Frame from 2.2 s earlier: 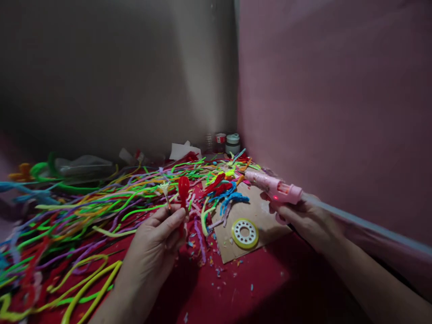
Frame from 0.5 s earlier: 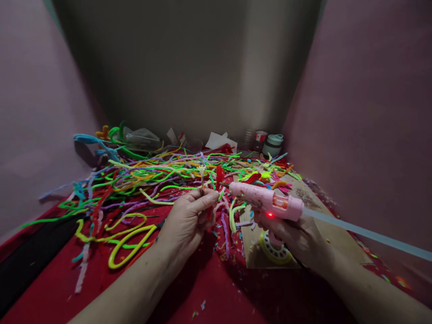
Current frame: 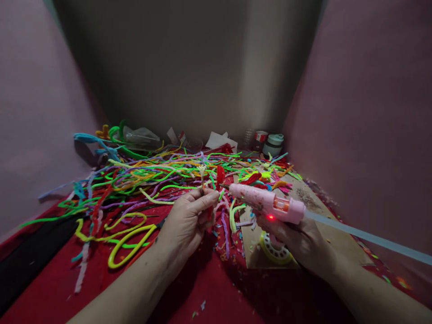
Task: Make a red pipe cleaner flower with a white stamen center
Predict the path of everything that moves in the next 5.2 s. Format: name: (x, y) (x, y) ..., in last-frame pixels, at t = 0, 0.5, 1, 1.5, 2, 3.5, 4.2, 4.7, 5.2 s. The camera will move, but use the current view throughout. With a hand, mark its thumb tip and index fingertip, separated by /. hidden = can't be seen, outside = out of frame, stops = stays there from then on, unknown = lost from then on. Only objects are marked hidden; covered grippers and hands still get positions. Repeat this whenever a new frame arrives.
pink hot glue gun: (269, 203) (270, 205) (271, 205) (271, 208) (272, 212) (328, 222) stops
white stamen on wire stem: (203, 174) (203, 173) (202, 173) (203, 174) (198, 170) (216, 183) (232, 188) (239, 191) (241, 190)
red pipe cleaner petal: (220, 176) (221, 175) (221, 176) (221, 176) (218, 174) (244, 185) (250, 183) stops
left hand: (220, 193)/(213, 199) (221, 193)/(213, 200) (222, 193)/(212, 200) (221, 192)/(213, 200) (216, 190)/(208, 199) (234, 208)/(229, 214) (227, 197)/(230, 208) (233, 204)/(230, 212) (232, 204)/(231, 215)

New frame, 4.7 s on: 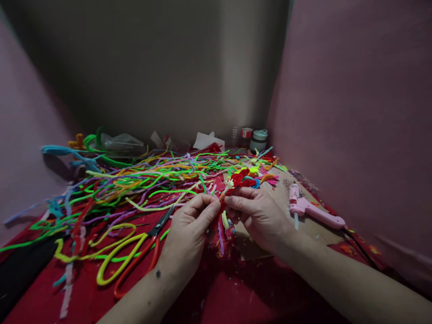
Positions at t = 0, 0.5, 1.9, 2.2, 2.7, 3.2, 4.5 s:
white stamen on wire stem: (227, 188) (228, 188) (229, 194) (230, 195) (233, 195) (233, 195) (207, 182)
red pipe cleaner petal: (238, 179) (239, 179) (239, 181) (238, 184) (239, 177) (239, 178) (214, 181)
left hand: (222, 202)/(220, 210) (221, 202)/(221, 213) (227, 209)/(225, 217) (228, 209)/(226, 215) (231, 211)/(229, 218) (232, 212)/(232, 215) (211, 196)/(209, 200)
right hand: (224, 201)/(226, 200) (225, 201)/(225, 200) (228, 207)/(221, 203) (242, 193)/(236, 175) (239, 197)/(227, 188) (238, 199)/(226, 194) (248, 165)/(245, 164)

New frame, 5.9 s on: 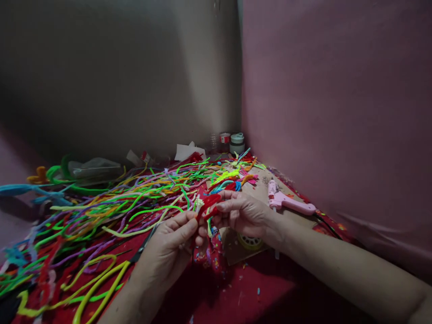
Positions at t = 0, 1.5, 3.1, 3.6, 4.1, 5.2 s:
pink hot glue gun: (283, 201) (280, 189) (208, 194) stops
white stamen on wire stem: (198, 204) (174, 193) (157, 190) stops
red pipe cleaner petal: (202, 193) (182, 190) (163, 185) stops
red pipe cleaner petal: (211, 202) (187, 186) (168, 181) stops
left hand: (201, 221)/(201, 225) (184, 208)/(184, 208) (166, 202)/(164, 206) stops
right hand: (217, 208)/(218, 200) (282, 206)/(273, 199) (215, 197)/(213, 222) (213, 198)/(221, 222) (215, 199)/(222, 220) (212, 200)/(216, 213)

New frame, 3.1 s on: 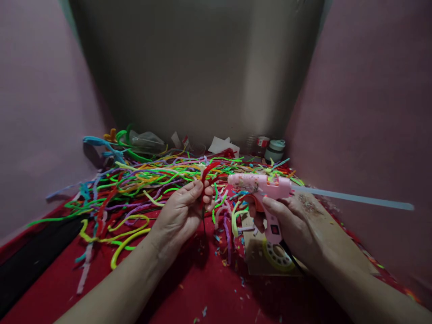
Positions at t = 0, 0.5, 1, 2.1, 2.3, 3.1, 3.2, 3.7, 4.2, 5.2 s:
pink hot glue gun: (265, 191) (264, 191) (264, 191) (263, 192) (263, 192) (265, 193) (266, 193) (264, 194) (267, 192) (308, 208)
right hand: (264, 196)/(257, 221) (260, 196)/(264, 225) (260, 198)/(262, 223) (258, 199)/(256, 213) (258, 199)/(253, 209) (259, 203)/(257, 218) (260, 202)/(254, 215) (258, 203)/(257, 220) (262, 201)/(258, 213) (304, 213)/(294, 213)

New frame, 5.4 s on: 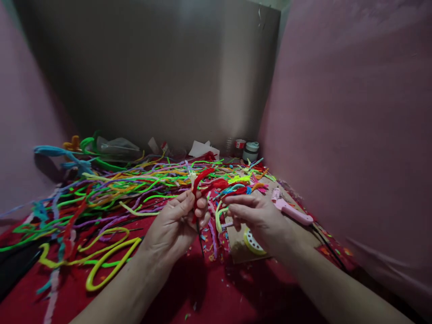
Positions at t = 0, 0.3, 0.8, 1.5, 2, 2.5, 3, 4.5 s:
white stamen on wire stem: (193, 178) (197, 184) (204, 183) (209, 191) (210, 193) (210, 197) (207, 192) (197, 184)
red pipe cleaner petal: (202, 175) (207, 179) (211, 178) (206, 183) (203, 185) (198, 194) (197, 192) (186, 184)
red pipe cleaner petal: (207, 172) (222, 185) (227, 188) (222, 191) (221, 192) (219, 191) (216, 186) (204, 181)
left hand: (199, 196)/(199, 197) (204, 199)/(206, 200) (206, 199)/(207, 195) (210, 205)/(208, 206) (212, 208)/(207, 209) (218, 217)/(210, 211) (215, 210)/(211, 211) (206, 199)/(198, 196)
right hand: (228, 206)/(222, 202) (211, 195)/(207, 197) (214, 202)/(213, 202) (210, 203)/(203, 202) (209, 204)/(209, 204) (213, 211)/(215, 206) (213, 207)/(209, 207) (235, 185)/(229, 185)

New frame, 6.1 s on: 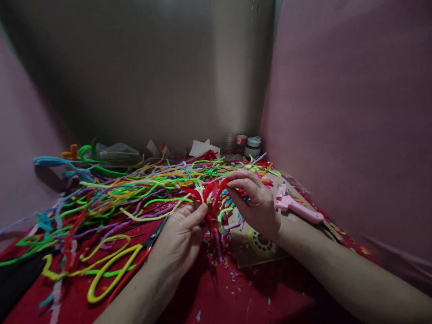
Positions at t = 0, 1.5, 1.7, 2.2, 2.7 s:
pink hot glue gun: (292, 203) (292, 203) (292, 203) (289, 203) (322, 184)
white stamen on wire stem: (200, 191) (212, 195) (214, 196) (208, 191) (204, 189)
red pipe cleaner petal: (193, 193) (202, 191) (204, 192) (199, 189) (199, 187)
red pipe cleaner petal: (210, 189) (220, 195) (221, 195) (216, 191) (214, 189)
red pipe cleaner petal: (222, 186) (230, 193) (234, 194) (225, 189) (226, 192)
left hand: (215, 205)/(212, 202) (218, 213)/(209, 214) (219, 215)/(210, 215) (216, 210)/(208, 212) (211, 203)/(199, 216)
right hand: (232, 188)/(226, 189) (243, 210)/(232, 198) (275, 199)/(267, 191) (295, 208)/(290, 189) (312, 204)/(302, 195)

